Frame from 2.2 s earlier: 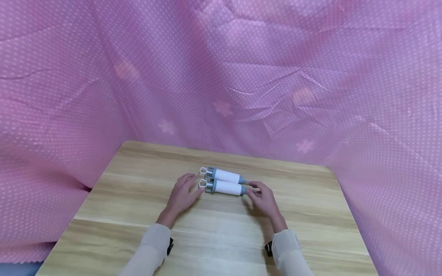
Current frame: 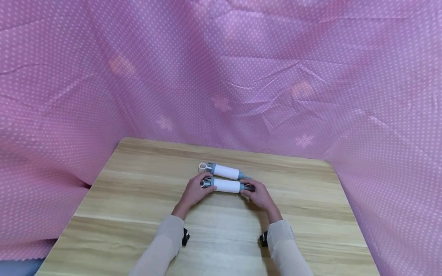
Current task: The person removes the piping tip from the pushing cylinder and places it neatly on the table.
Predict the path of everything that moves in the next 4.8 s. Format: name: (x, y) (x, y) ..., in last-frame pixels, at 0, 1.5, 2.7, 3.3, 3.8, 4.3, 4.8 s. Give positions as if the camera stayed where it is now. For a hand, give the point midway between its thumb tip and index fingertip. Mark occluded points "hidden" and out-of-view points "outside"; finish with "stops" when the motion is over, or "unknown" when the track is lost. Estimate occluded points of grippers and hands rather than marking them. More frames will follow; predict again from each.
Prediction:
white icing syringe cylinder with plunger: (222, 186) (222, 179) stops
blue-grey screw collar ring: (242, 188) (244, 180) (242, 181) (242, 181) (243, 179) stops
slender blue-grey piping tip: (249, 188) (252, 180) stops
left hand: (211, 181) (210, 172) stops
right hand: (237, 186) (240, 179) (237, 180) (237, 181) (240, 175) stops

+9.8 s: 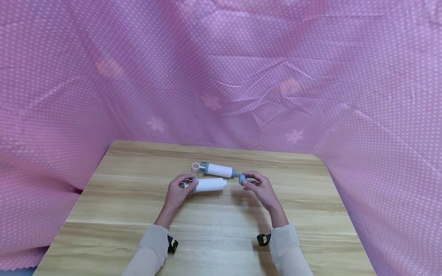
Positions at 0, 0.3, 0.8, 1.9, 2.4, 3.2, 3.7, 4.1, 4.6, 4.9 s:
blue-grey screw collar ring: (242, 179) (242, 180) (242, 179) (242, 180) (240, 180) (237, 177) (232, 179) (228, 179) (224, 181) (224, 181)
slender blue-grey piping tip: (250, 180) (249, 181) (250, 180) (249, 181) (248, 182) (244, 180) (240, 181) (237, 182) (232, 183) (232, 183)
left hand: (194, 178) (193, 179) (192, 182) (191, 182) (189, 177) (201, 171) (210, 174) (215, 175) stops
right hand: (239, 178) (239, 178) (239, 178) (239, 178) (238, 178) (234, 176) (230, 178) (226, 178) (222, 181) (221, 181)

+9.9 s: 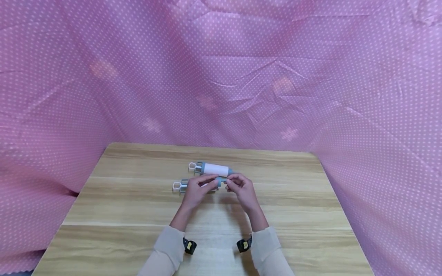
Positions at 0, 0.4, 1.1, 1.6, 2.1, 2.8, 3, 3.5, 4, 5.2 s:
blue-grey screw collar ring: (219, 181) (218, 180) (220, 181) (220, 180) (220, 182) (223, 179) (225, 180) (230, 181) (236, 181) (244, 182)
left hand: (215, 178) (214, 177) (214, 178) (214, 177) (215, 178) (215, 180) (214, 181) (216, 182) (216, 182) (225, 181)
right hand: (224, 180) (222, 179) (221, 180) (220, 179) (219, 179) (221, 179) (222, 179) (227, 180) (233, 179) (240, 181)

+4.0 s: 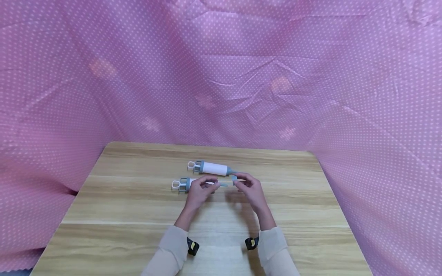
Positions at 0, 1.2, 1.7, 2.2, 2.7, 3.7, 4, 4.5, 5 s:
blue-grey screw collar ring: (235, 179) (243, 181) (245, 183) stops
slender blue-grey piping tip: (222, 185) (231, 183) (234, 182) (236, 185) stops
left hand: (215, 181) (224, 180) (227, 180) (230, 182) stops
right hand: (231, 178) (239, 180) (241, 182) (242, 182) (243, 183) (243, 184) (242, 184) (243, 185) (245, 180)

